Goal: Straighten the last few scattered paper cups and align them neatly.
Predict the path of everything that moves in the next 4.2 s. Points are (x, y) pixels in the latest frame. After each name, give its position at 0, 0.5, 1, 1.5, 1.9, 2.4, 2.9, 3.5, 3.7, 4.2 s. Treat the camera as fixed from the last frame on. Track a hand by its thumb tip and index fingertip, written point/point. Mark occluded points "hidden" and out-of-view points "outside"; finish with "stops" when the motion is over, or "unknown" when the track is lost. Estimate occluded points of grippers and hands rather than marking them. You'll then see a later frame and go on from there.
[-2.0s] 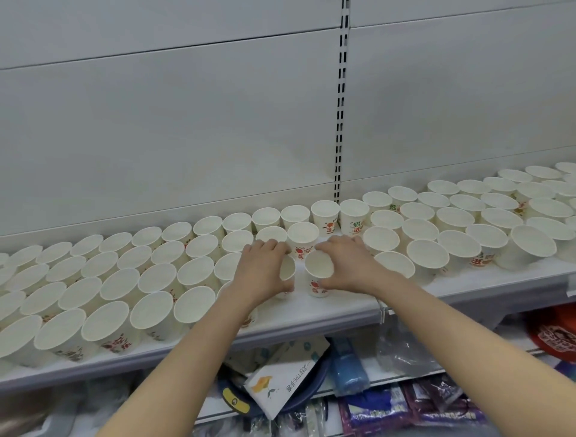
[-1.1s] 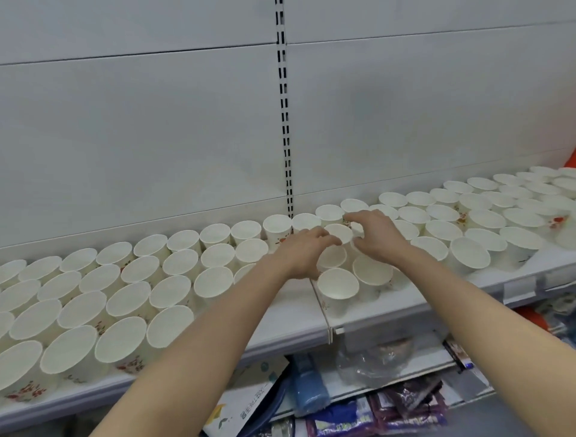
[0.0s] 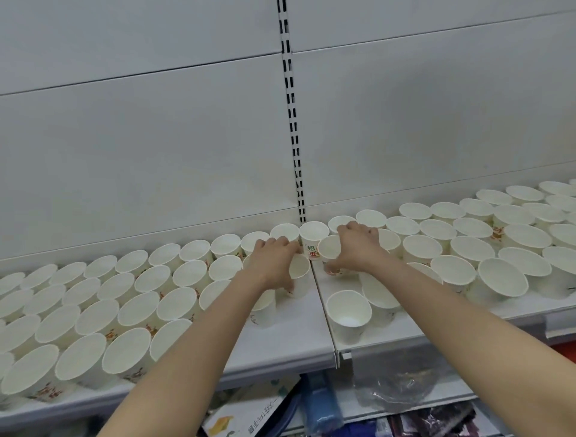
white printed paper cup: (348, 315) (348, 315) (348, 315) (353, 313) (311, 321) (236, 334) (237, 339) (228, 342) (227, 343) (223, 347)
white printed paper cup: (380, 297) (380, 297) (380, 297) (383, 298) (380, 299) (295, 339) (275, 338) (259, 343) (262, 343) (255, 345)
left hand: (294, 287)/(299, 248) (305, 274)/(290, 245) (307, 274)/(294, 240) (375, 335)/(348, 279) (326, 336)/(312, 286) (235, 352)/(239, 302) (245, 344)/(239, 327) (238, 348)/(225, 347) (232, 347)/(222, 348) (249, 317)/(229, 274)
right hand: (325, 268)/(339, 238) (326, 270)/(328, 242) (328, 265)/(333, 233) (376, 326)/(372, 264) (374, 311)/(368, 263) (282, 352)/(296, 296) (266, 346)/(287, 293) (250, 342)/(280, 296) (254, 342)/(283, 299) (247, 341)/(284, 294)

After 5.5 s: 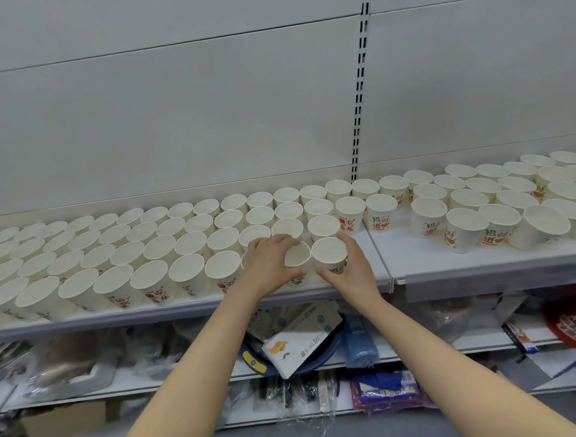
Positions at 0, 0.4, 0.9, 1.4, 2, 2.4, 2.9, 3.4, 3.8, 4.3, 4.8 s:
white printed paper cup: (297, 262) (259, 270) stops
white printed paper cup: (329, 258) (292, 264) stops
white printed paper cup: (428, 217) (428, 217) (431, 215) (427, 222) (363, 235) (358, 236) (359, 235) (365, 231) hidden hidden hidden
white printed paper cup: (464, 230) (464, 230) (464, 230) (467, 232) (450, 225) (398, 236) (394, 234) (395, 229) stops
white printed paper cup: hidden hidden hidden hidden (435, 196) (435, 196) (435, 196) (435, 196) (436, 194) (414, 205) (412, 206)
white printed paper cup: hidden hidden hidden hidden hidden (463, 211) (463, 211) (463, 211) (457, 211) (445, 214) (440, 218)
white printed paper cup: hidden hidden hidden hidden hidden hidden hidden (427, 177) (427, 177) (427, 177) (418, 185)
left hand: (307, 268)/(299, 238) (327, 245)/(315, 221) (443, 227)/(423, 198) (444, 218)/(418, 194) (381, 238)/(359, 209) (370, 241)/(350, 216) (370, 237)/(345, 214) (390, 242)/(363, 205) (449, 200)/(424, 179) (411, 201)/(405, 204) (418, 182)/(414, 180)
right hand: (316, 268)/(334, 233) (370, 242)/(381, 224) (462, 236)/(480, 213) (455, 233)/(469, 202) (433, 233)/(442, 195) (391, 247)/(396, 212) (393, 244)/(395, 209) (403, 243)/(409, 213) (460, 210)/(464, 191) (461, 212)/(454, 212) (446, 192)/(445, 191)

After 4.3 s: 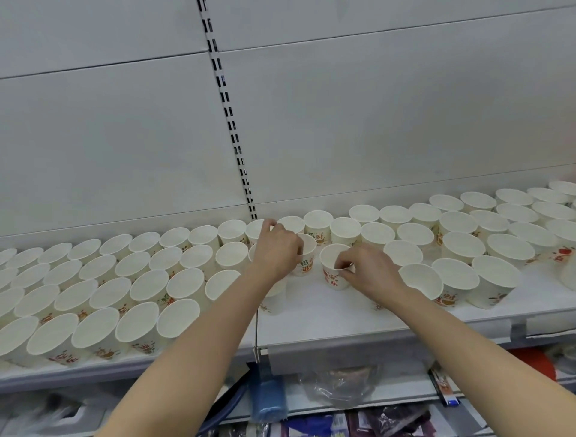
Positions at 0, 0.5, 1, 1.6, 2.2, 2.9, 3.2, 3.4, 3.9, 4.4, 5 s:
white printed paper cup: (335, 265) (334, 267) (338, 265) (265, 280) (229, 316) (228, 322) (223, 319) stops
white printed paper cup: (375, 284) (375, 284) (375, 284) (339, 284) (282, 313) (265, 316) (268, 321) stops
white printed paper cup: (346, 232) (341, 229) (343, 237) (343, 237) (343, 237) (343, 237) (343, 237) (343, 237) (344, 239) (327, 226) (297, 243)
white printed paper cup: hidden hidden hidden (375, 240) (375, 240) (375, 240) (375, 240) (375, 240) (374, 243) (371, 243) (330, 246)
left hand: (299, 250)/(295, 252) (316, 225)/(315, 221) (340, 263)/(337, 244) (271, 270)/(262, 277) (248, 317)/(230, 279) (242, 309)/(228, 273) (242, 284)/(235, 261) (276, 267)/(272, 247) (348, 248)/(336, 222) (337, 236)/(328, 211) (304, 249)/(296, 218)
right hand: (344, 267)/(337, 267) (341, 238)/(342, 237) (348, 243)/(354, 234) (327, 291)/(325, 250) (269, 327)/(283, 282) (250, 323)/(274, 282) (267, 305)/(281, 272) (339, 282)/(344, 258) (372, 240)/(387, 216) (364, 245)/(378, 223) (326, 257)/(334, 234)

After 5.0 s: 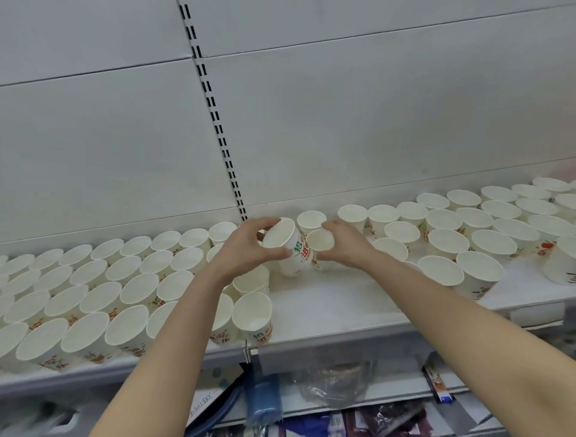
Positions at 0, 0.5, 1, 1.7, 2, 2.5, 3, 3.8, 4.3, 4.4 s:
white printed paper cup: (284, 243) (274, 266) (290, 282) (291, 283) (290, 283) (288, 282) (291, 279) stops
white printed paper cup: (402, 284) (401, 283) (371, 278) (327, 276) (328, 277) (319, 275) (326, 273) stops
white printed paper cup: (353, 217) (353, 217) (353, 217) (353, 217) (353, 217) (353, 217) (353, 217) (342, 229) (342, 223) (342, 223)
white printed paper cup: (383, 216) (383, 216) (383, 216) (383, 216) (383, 216) (383, 216) (381, 220) (366, 220) stops
left hand: (291, 249)/(283, 219) (285, 274)/(279, 245) (302, 289)/(286, 254) (295, 285)/(296, 281) (292, 288)/(292, 285) (301, 287)/(293, 279) (334, 215)/(339, 212) (357, 218)/(354, 216) (342, 222)/(341, 220) (345, 223)/(342, 219)
right hand: (315, 257)/(323, 234) (388, 304)/(411, 263) (354, 291)/(376, 252) (320, 290)/(332, 248) (341, 291)/(336, 272) (321, 284)/(328, 264) (394, 211)/(388, 211) (371, 220)/(370, 215) stops

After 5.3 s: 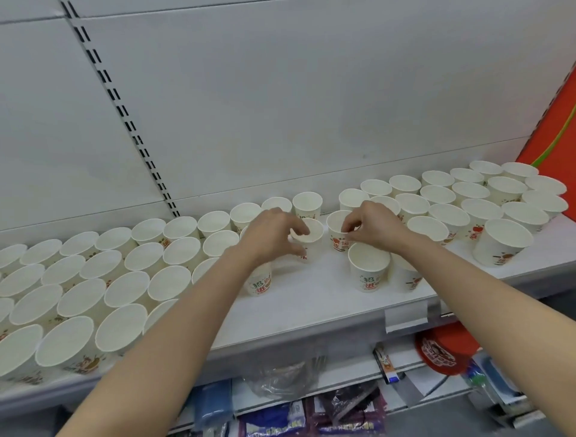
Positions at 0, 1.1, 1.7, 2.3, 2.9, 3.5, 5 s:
white printed paper cup: (307, 239) (297, 235) (291, 228) stops
white printed paper cup: (341, 230) (324, 228) (326, 223) stops
white printed paper cup: (368, 266) (368, 266) (349, 266) (240, 294) (221, 315) (222, 315) (192, 323)
white printed paper cup: (406, 272) (406, 272) (418, 266) (321, 293) (263, 310) (256, 307) (267, 302)
white printed paper cup: (383, 237) (383, 237) (383, 237) (383, 237) (383, 237) (383, 237) (315, 260)
white printed paper cup: (428, 231) (428, 231) (428, 231) (428, 231) (428, 231) (428, 231) (379, 253)
left hand: (306, 251)/(307, 233) (309, 234)/(309, 227) (350, 270)/(349, 270) (246, 302)/(232, 308) (232, 327)/(215, 331) (245, 308)/(232, 291) (312, 258)/(310, 258)
right hand: (348, 237)/(343, 237) (338, 222)/(334, 215) (418, 278)/(420, 269) (321, 290)/(323, 285) (265, 313)/(264, 310) (259, 318)/(260, 307) (388, 259)/(387, 253)

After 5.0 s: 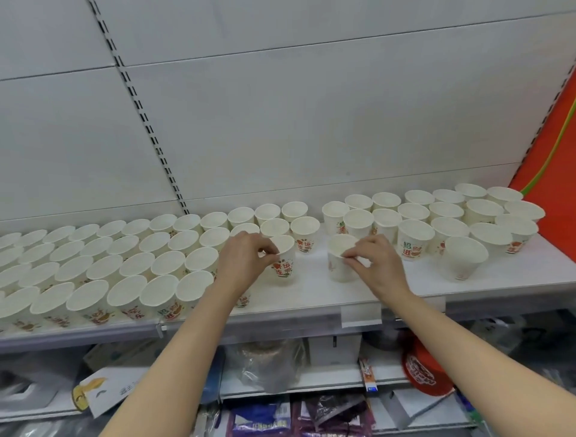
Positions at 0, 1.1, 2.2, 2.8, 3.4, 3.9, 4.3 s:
white printed paper cup: (281, 255) (267, 250) stops
white printed paper cup: (342, 257) (303, 258) hidden (302, 248) stops
white printed paper cup: (358, 223) (358, 223) (349, 236) (273, 282) stops
white printed paper cup: (414, 240) (414, 240) (392, 242) (311, 274) (309, 279) stops
left hand: (279, 253)/(277, 253) (319, 238)/(323, 230) (341, 238)/(340, 238) (274, 279)/(271, 280) (255, 288)/(262, 276) (268, 293)/(270, 273) (273, 293)/(273, 279)
right hand: (347, 262)/(346, 257) (376, 247)/(379, 236) (398, 246)/(402, 244) (318, 277)/(320, 276) (317, 284)/(316, 276) (314, 285)/(313, 281) (317, 283)/(314, 281)

